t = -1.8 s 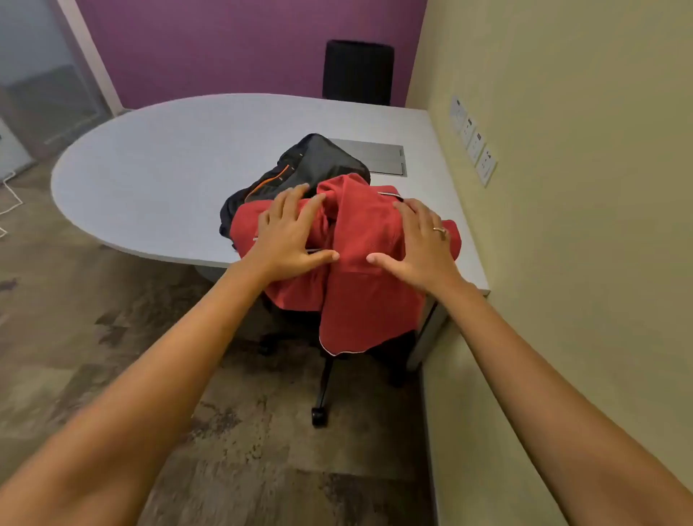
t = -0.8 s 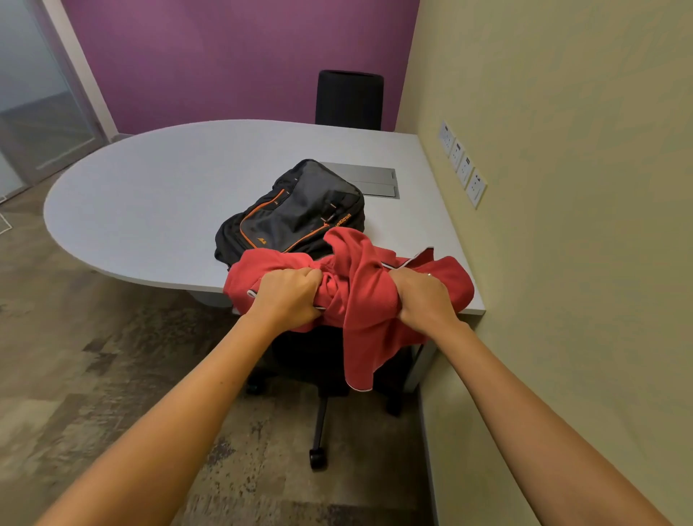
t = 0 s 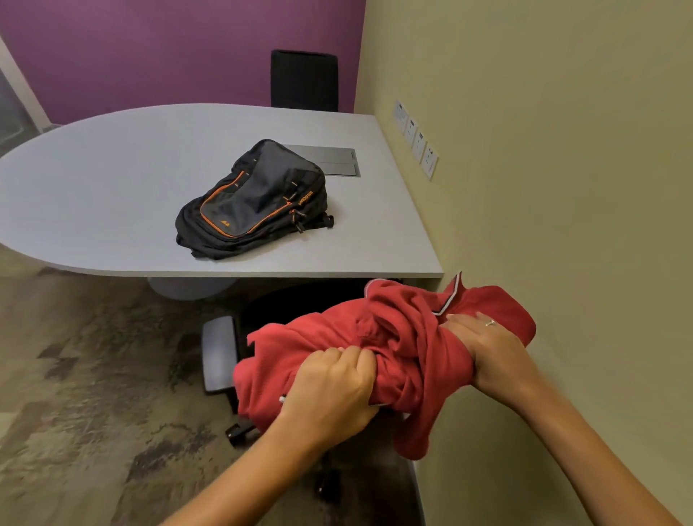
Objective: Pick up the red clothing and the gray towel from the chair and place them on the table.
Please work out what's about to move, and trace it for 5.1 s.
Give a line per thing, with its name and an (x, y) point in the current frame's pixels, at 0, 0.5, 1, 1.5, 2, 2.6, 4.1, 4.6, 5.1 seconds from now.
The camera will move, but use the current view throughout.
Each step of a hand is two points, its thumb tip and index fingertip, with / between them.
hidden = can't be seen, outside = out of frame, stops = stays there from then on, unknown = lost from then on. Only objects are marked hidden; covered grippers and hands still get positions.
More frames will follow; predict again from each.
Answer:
red garment with white piping: (384, 349) (434, 375) (421, 379) (424, 363) (307, 307) (159, 248) (170, 227) (174, 219) (174, 219)
black backpack with orange trim: (254, 202) (254, 202) (254, 202) (254, 202) (254, 202) (254, 202) (254, 202) (254, 202) (208, 147)
black wheeled office chair: (303, 374) (304, 362) (354, 352) stops
left hand: (381, 398)/(359, 377) (448, 398)/(412, 372) (383, 301)/(405, 326) (418, 308)/(420, 301) (197, 231)/(207, 196) (85, 227)/(32, 149) (103, 194)/(122, 185) (135, 187)/(146, 196) (216, 165)/(219, 160)
right hand: (456, 369)/(439, 335) (519, 358)/(487, 325) (475, 336)/(464, 306) (382, 373)/(439, 265) (248, 245)/(239, 199) (96, 199)/(64, 179) (147, 212)/(141, 186) (165, 190)/(167, 193) (261, 176)/(284, 169)

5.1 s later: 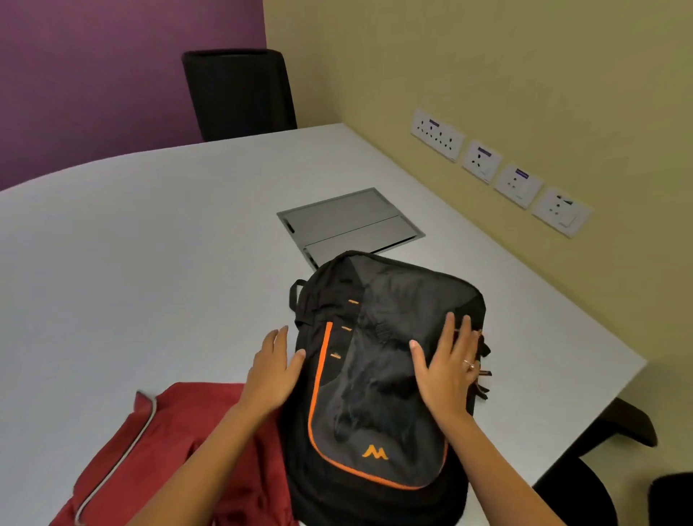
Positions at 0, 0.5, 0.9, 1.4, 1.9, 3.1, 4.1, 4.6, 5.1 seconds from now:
red garment with white piping: (179, 456) (179, 456) (179, 456) (179, 456) (179, 456) (168, 508) (62, 361) (243, 378) (410, 362)
gray and orange towel: hidden hidden hidden hidden hidden hidden outside outside (237, 485)
black backpack with orange trim: (381, 385) (402, 358) (464, 325) (499, 291) (507, 289) (478, 330) stops
left hand: (305, 348)/(286, 325) (345, 334)/(324, 313) (404, 324)/(383, 300) (455, 314)/(436, 290) (429, 340)/(421, 308) (118, 454)/(101, 487) unknown
right hand: (408, 345)/(442, 318) (407, 324)/(426, 297) (458, 295)/(470, 263) (494, 277)/(495, 245) (482, 311)/(489, 280) outside/(178, 444) (57, 349)/(118, 220) (270, 331)/(265, 286) (417, 344)/(409, 314)

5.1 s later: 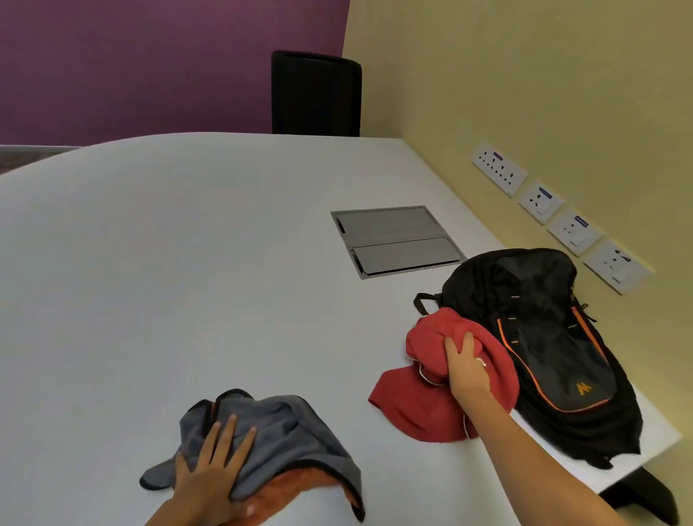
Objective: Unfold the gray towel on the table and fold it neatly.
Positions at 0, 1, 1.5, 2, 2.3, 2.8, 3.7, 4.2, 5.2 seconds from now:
gray and orange towel: (271, 450) (244, 456) (256, 440) (220, 382) (236, 411) (245, 345) (244, 424) (234, 448) (236, 434)
left hand: (259, 524)/(254, 427) (249, 505)/(236, 493) (155, 409)/(182, 396) (60, 241)/(83, 259) (91, 247)/(99, 265) (124, 257)/(132, 256) outside outside (212, 414)/(198, 391)
right hand: (453, 363)/(450, 333) (318, 452)/(328, 451) (362, 369)/(358, 366) (405, 243)/(402, 236) (383, 244)/(383, 238) (362, 250)/(362, 245) (368, 480)/(360, 482) (323, 495)/(337, 486) (260, 412)/(280, 386)

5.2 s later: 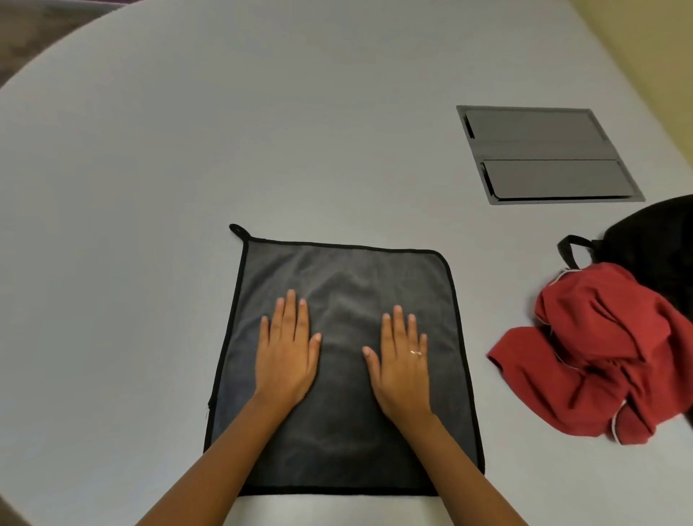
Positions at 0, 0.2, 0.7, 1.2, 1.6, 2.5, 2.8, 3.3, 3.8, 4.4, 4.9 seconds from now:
gray and orange towel: (344, 367) (342, 365) (346, 360) (343, 346) (353, 328) (352, 380) (351, 376) (351, 369) (345, 364) (355, 365) (344, 361)
left hand: (315, 335)/(299, 306) (328, 299)/(315, 272) (286, 252)/(278, 229) (276, 228)/(261, 223) (251, 226)/(243, 224) (197, 436)/(221, 415) (224, 340)/(225, 341) (241, 308)/(244, 314) (249, 314)/(242, 291) (273, 328)/(263, 303) (312, 356)/(303, 321)
right hand: (368, 345)/(387, 319) (344, 308)/(357, 282) (411, 255)/(420, 237) (447, 249)/(443, 245) (486, 243)/(477, 232) (483, 449)/(466, 443) (475, 382)/(480, 367) (468, 346)/(473, 355) (446, 349)/(451, 325) (448, 374)/(465, 344) (366, 371)/(386, 341)

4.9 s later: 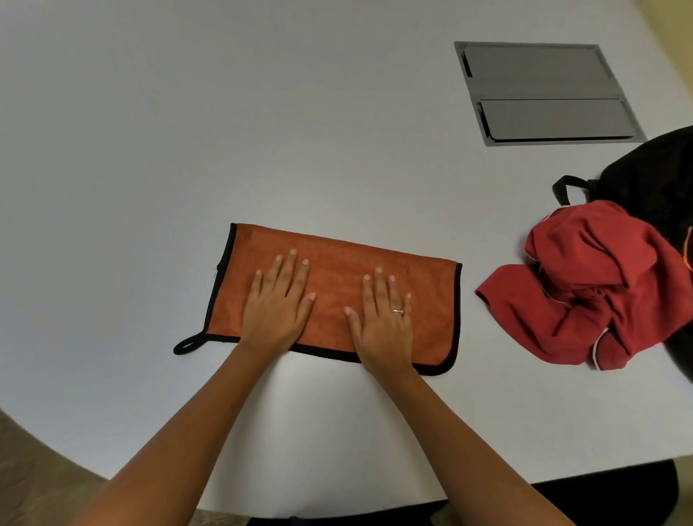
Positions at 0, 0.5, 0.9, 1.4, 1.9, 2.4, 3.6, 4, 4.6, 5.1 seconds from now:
gray and orange towel: (335, 298) (341, 309) (341, 308) (344, 309) (344, 310) (350, 319) (318, 318) (316, 320) stops
left hand: (303, 293)/(294, 262) (266, 315)/(251, 284) (336, 296)/(329, 262) (272, 277)/(261, 247) (238, 291)/(214, 272) (233, 304)/(215, 306) (246, 333)/(237, 313) (276, 318)/(266, 288) (384, 307)/(388, 270) (312, 353)/(310, 316)
right hand: (356, 306)/(377, 280) (426, 316)/(450, 291) (357, 288)/(366, 259) (402, 280)/(417, 257) (449, 312)/(471, 310) (464, 329)/(476, 335) (338, 363)/(349, 329) (339, 366)/(364, 329) (358, 356)/(387, 324) (379, 349)/(401, 336)

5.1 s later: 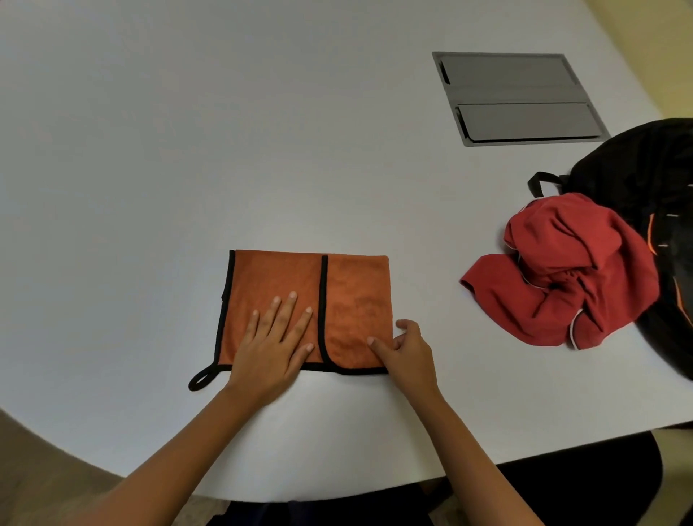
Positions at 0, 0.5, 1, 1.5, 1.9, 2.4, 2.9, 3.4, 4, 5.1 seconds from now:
gray and orange towel: (305, 311) (309, 306) (290, 305) (271, 307) (270, 307) (271, 310) (264, 305) (261, 306) (249, 296) (186, 266)
left hand: (306, 342)/(303, 307) (314, 337)/(303, 306) (246, 333)/(230, 298) (232, 323)/(234, 306) (238, 258)/(239, 276) (245, 266)/(245, 262) (231, 254)/(219, 247) (267, 295)/(261, 265) (261, 285)/(256, 258) (215, 259)/(207, 231)
right hand: (370, 335)/(390, 324) (353, 330)/(378, 313) (337, 321)/(344, 294) (252, 362)/(266, 317) (267, 355)/(285, 315) (318, 339)/(308, 310) (300, 352)/(292, 320) (272, 321)/(279, 288) (261, 307)/(269, 277) (348, 289)/(362, 270)

